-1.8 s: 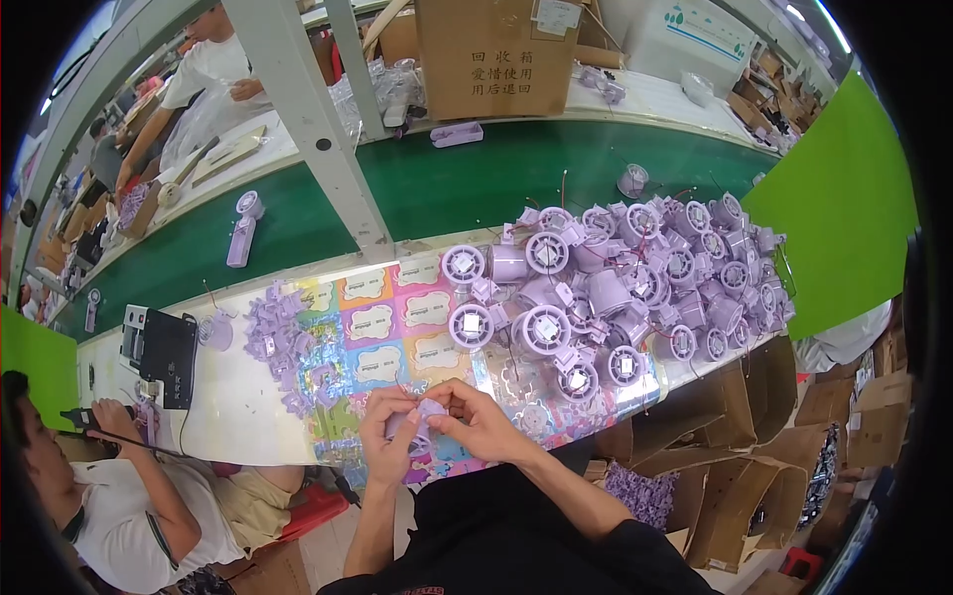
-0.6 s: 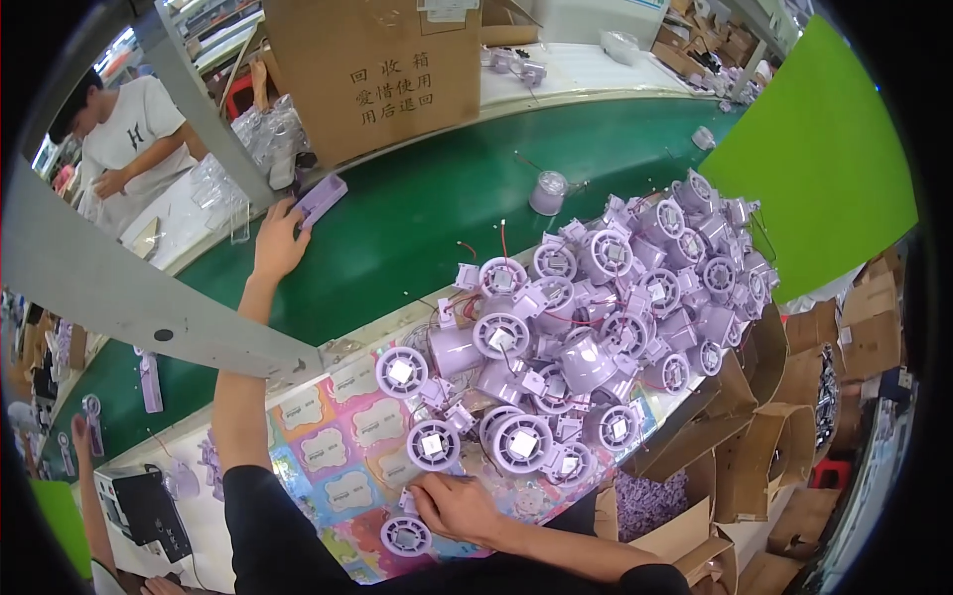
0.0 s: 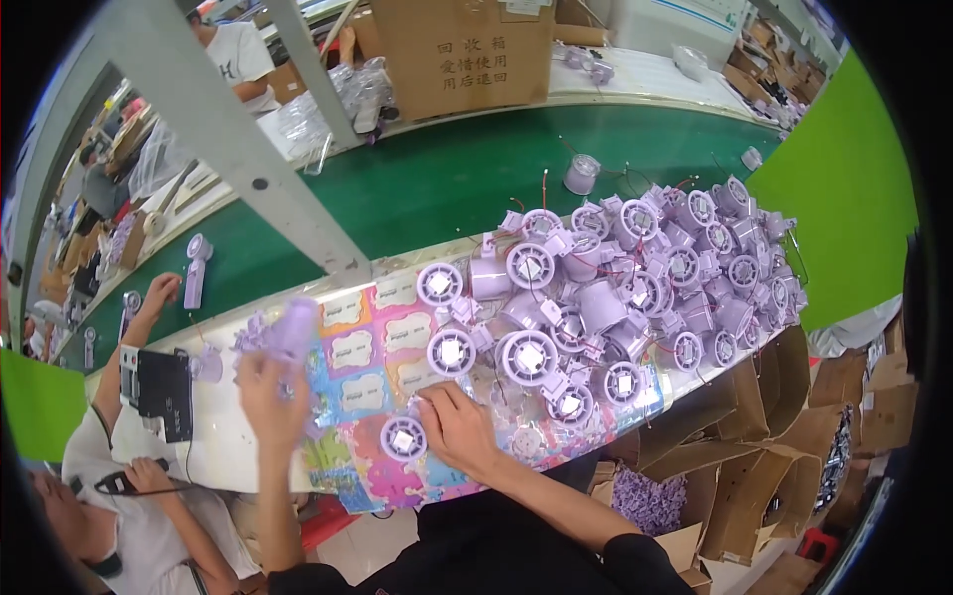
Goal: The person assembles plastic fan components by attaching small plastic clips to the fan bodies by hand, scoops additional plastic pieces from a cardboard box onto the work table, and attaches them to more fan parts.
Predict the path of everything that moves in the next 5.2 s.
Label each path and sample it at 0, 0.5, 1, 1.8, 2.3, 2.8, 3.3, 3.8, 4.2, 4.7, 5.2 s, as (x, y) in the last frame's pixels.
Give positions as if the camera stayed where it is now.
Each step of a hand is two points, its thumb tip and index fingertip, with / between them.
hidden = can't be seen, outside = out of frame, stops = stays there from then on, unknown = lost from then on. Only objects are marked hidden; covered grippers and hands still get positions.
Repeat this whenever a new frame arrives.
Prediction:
purple fan head: (402, 437) (438, 454) (445, 453) (468, 451) (457, 450) (321, 409) (267, 226) (240, 246) (191, 285) stops
purple fan handle: (293, 330) (362, 414) (353, 418) (405, 458) (400, 453) (259, 469) (226, 312) (193, 330) stops
purple fan head: (581, 174) (581, 174) (581, 174) (581, 174) (581, 174) (581, 174) (581, 174) (581, 174) (581, 174) (442, 192) (340, 439)
left hand: (293, 369)/(282, 365) (361, 413)/(360, 389) (359, 396)/(366, 355) (424, 463)/(432, 413) (434, 448)/(433, 412) (320, 426)/(314, 402) (280, 246)/(279, 261) (267, 231)/(260, 237) (403, 239)/(396, 214) (430, 201)/(428, 173) (339, 417)/(334, 390)
right hand: (419, 411)/(426, 399) (442, 462)/(441, 425) (460, 465)/(441, 423) (499, 452)/(450, 425) (494, 442)/(435, 418) (397, 435)/(366, 401) (374, 420)/(354, 394) (392, 439)/(388, 414) (408, 430)/(399, 414) (404, 434)/(390, 414) (415, 417)/(419, 391)

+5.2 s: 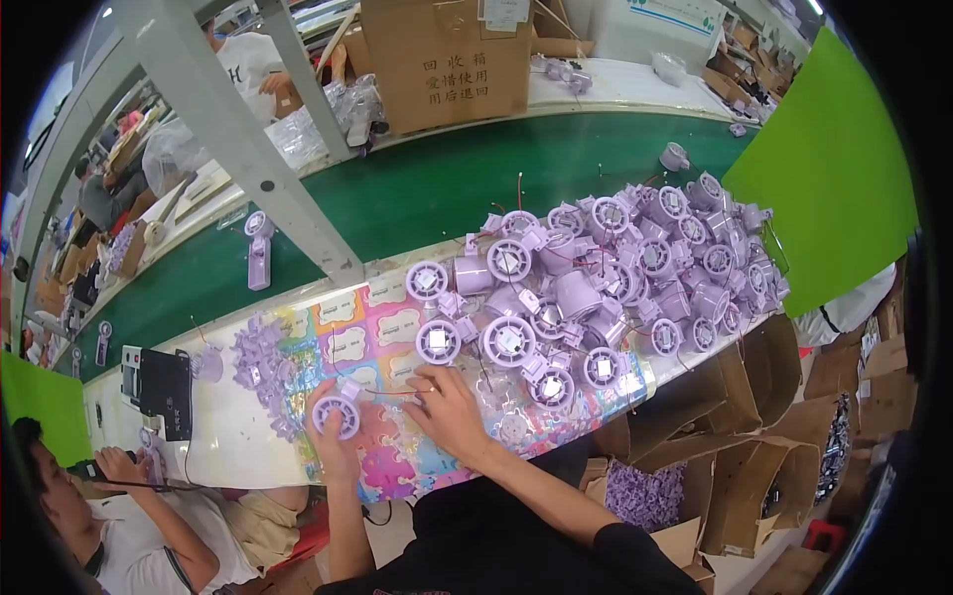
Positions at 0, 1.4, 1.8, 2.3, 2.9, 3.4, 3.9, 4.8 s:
purple fan head: (337, 415) (411, 448) (419, 449) (416, 443) (419, 444) (415, 447) (405, 325) (461, 308)
left hand: (336, 408)/(331, 384) (425, 443)/(412, 412) (438, 456)/(426, 417) (418, 422)/(421, 412) (415, 427)/(420, 425) (404, 418)/(413, 420) (404, 292)/(403, 292) (366, 338)/(362, 336)
right hand: (408, 408)/(412, 383) (446, 420)/(448, 404) (451, 422)/(452, 403) (441, 430)/(436, 404) (432, 440)/(430, 415) (428, 434)/(428, 409) (455, 426)/(458, 419) (448, 432)/(450, 425)

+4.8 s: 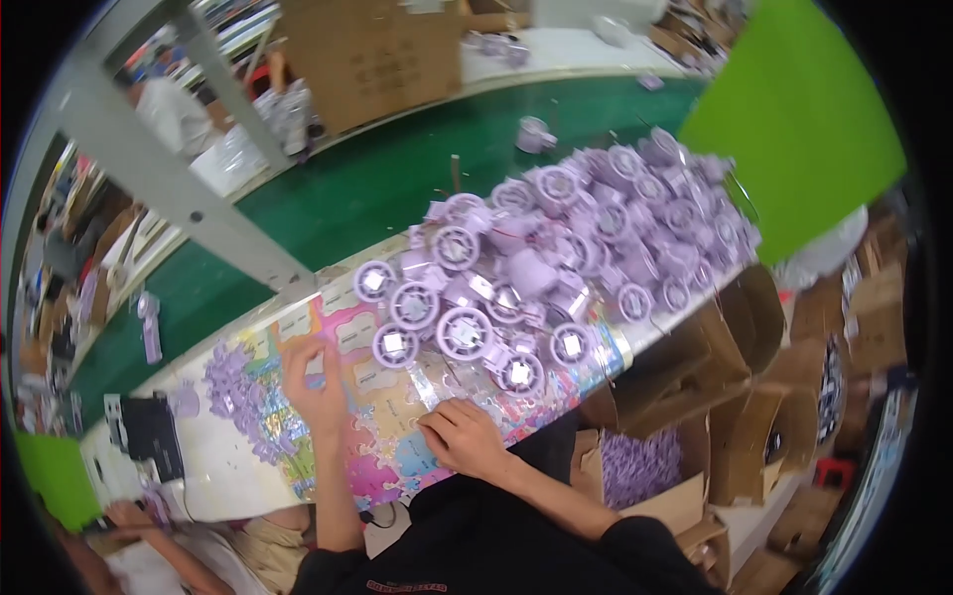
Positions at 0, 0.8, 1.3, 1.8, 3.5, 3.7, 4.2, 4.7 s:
left hand: (329, 348)/(325, 346) (272, 388)/(232, 374) (261, 362)/(248, 352) (255, 452)/(241, 446) (240, 454)/(230, 456) (239, 455)/(225, 455) (234, 455)/(232, 458) (234, 448)/(232, 449)

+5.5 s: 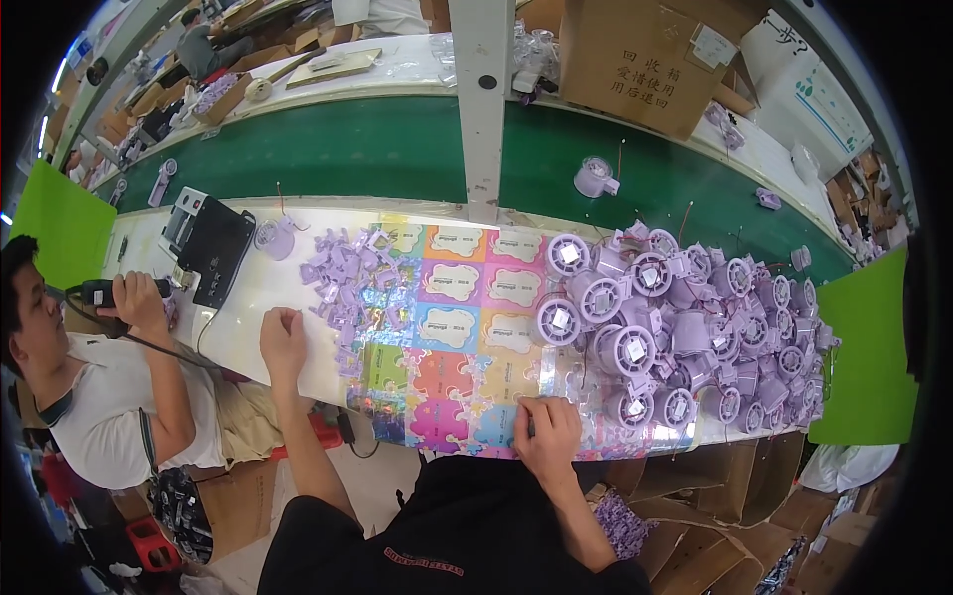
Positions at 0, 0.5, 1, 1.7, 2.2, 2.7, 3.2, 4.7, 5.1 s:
purple fan head: (594, 177) (594, 177) (594, 177) (594, 177) (594, 177) (594, 177) (594, 177) (401, 383) (463, 399)
left hand: (296, 316)/(292, 316) (296, 312)/(292, 310) (297, 305)/(295, 305) (291, 165)/(292, 159) (303, 319)/(301, 302) (304, 312)/(298, 311) (389, 127)/(392, 116) (395, 375)/(377, 337) (462, 396)/(457, 363)
right hand: (525, 408)/(526, 403) (526, 408)/(526, 402) (525, 408)/(526, 402) (525, 409)/(526, 403) (523, 409)/(524, 404) (522, 409)/(524, 404) (521, 409)/(525, 403) (461, 373)/(460, 348) (513, 379)/(516, 348)

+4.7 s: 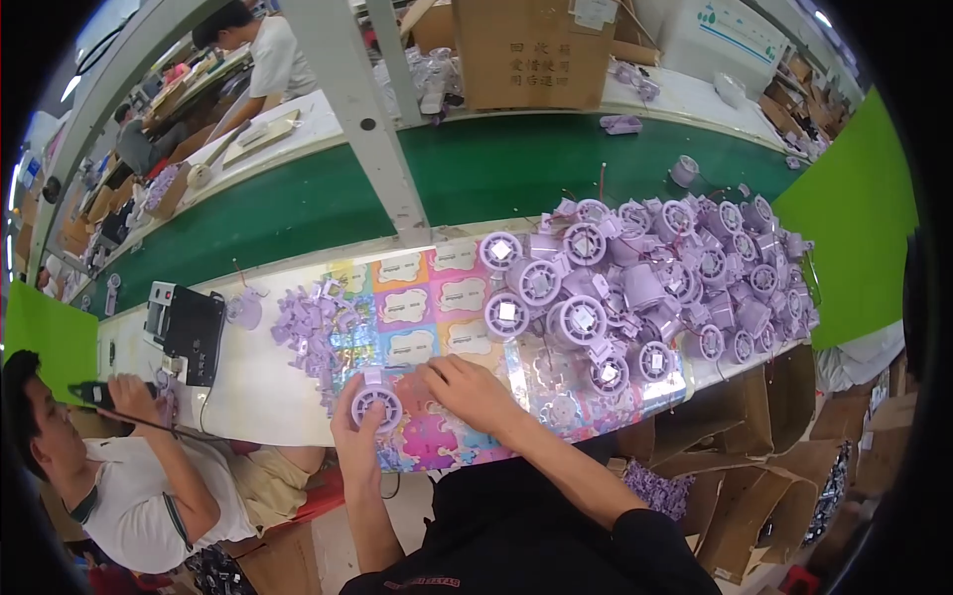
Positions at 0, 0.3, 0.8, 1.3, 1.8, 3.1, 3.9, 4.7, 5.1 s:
purple fan head: (375, 406) (439, 408) (460, 413) (480, 423) (495, 418) (603, 190) (662, 149) hidden hidden
left hand: (378, 404)/(355, 374) (444, 408)/(431, 379) (445, 426)/(438, 385) (451, 405)/(453, 403) (459, 397)/(461, 392) (569, 227)/(567, 205) (672, 168)/(673, 136) (674, 346)/(713, 338) (688, 335)/(721, 320)
right hand: (440, 388)/(431, 365) (481, 378)/(476, 350) (463, 402)/(463, 380) (470, 413)/(479, 401) (481, 420)/(488, 415) (509, 411)/(510, 407) (506, 415)/(508, 410) stops

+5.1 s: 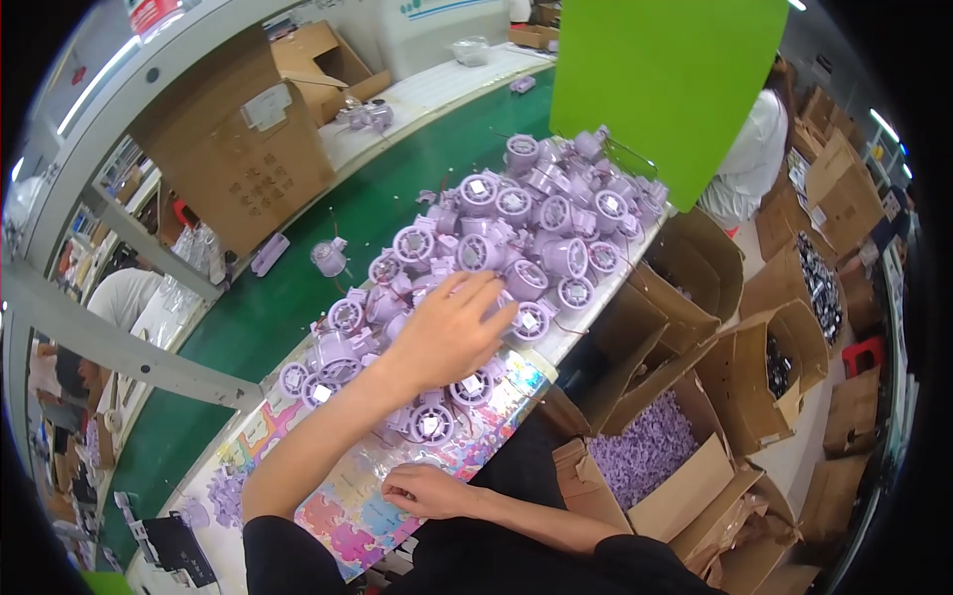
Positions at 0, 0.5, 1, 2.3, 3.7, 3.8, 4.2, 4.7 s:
purple fan head: (329, 257) (322, 261) (242, 378) (303, 505) (289, 531) (276, 528) (275, 487) (268, 486)
purple fan handle: (270, 254) (270, 254) (270, 254) (270, 254) (270, 254) (270, 254) (270, 254) (187, 341)
small purple plastic clip: (427, 196) (427, 196) (427, 196) (348, 243) (334, 485) (323, 480) hidden hidden
left hand: (486, 338)/(504, 303) (326, 273)/(321, 241) (270, 377)/(248, 359) (321, 499)/(308, 483) (314, 504)/(314, 501) (302, 503)/(303, 500) (282, 478)/(287, 477) (300, 468)/(296, 467)
right hand: (392, 500)/(392, 494) (389, 492)/(389, 486) (396, 488)/(395, 483) (338, 249)/(330, 248) (311, 505)/(297, 492) (302, 505)/(290, 492) (256, 340)/(257, 331) (244, 320)/(230, 324)

